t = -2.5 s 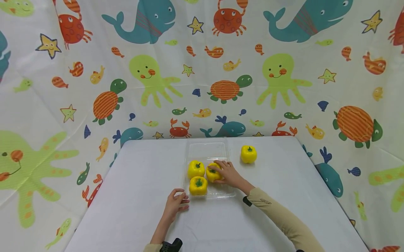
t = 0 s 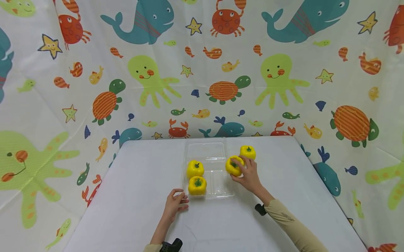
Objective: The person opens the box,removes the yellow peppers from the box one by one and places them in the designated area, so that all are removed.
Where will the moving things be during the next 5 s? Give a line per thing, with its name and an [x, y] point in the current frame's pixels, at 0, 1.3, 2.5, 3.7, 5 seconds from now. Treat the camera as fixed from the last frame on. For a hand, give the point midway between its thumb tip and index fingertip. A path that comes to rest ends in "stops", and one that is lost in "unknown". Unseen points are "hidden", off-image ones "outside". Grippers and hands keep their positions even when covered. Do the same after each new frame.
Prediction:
yellow bell pepper: [235, 166] [262, 162] [268, 153] [266, 155] [265, 157]
right hand: [228, 169] [255, 161] [263, 150] [261, 152] [260, 156]

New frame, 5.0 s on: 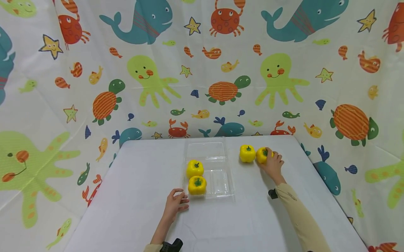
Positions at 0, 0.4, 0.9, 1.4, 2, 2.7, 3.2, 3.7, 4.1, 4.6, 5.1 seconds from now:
right hand: [260, 156] [259, 155] [258, 153] [257, 153] [258, 155] [255, 157] [248, 159] [236, 164] [226, 170] [215, 177] [206, 182]

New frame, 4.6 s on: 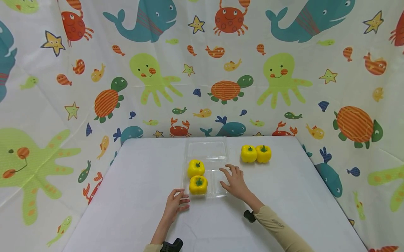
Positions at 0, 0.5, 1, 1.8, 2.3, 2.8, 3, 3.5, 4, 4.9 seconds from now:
right hand: [217, 177] [207, 182] [199, 182] [192, 185] [190, 187] stops

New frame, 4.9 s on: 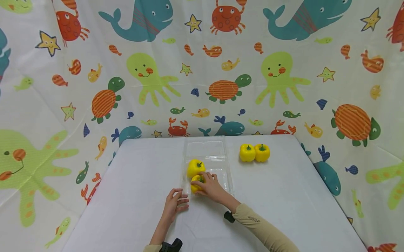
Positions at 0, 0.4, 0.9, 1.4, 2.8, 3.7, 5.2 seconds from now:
yellow bell pepper: [199, 184] [200, 184] [202, 183] [202, 182] [208, 180] [218, 178] [233, 175]
right hand: [189, 190] [190, 190] [191, 188] [191, 188] [198, 188] [208, 185] [224, 175]

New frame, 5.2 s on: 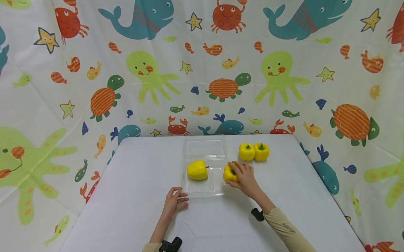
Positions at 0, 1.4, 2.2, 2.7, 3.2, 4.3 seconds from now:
yellow bell pepper: [232, 174] [244, 170] [249, 167] [250, 166] [249, 166] [247, 167]
right hand: [224, 173] [237, 170] [242, 166] [242, 165] [241, 164] [239, 167]

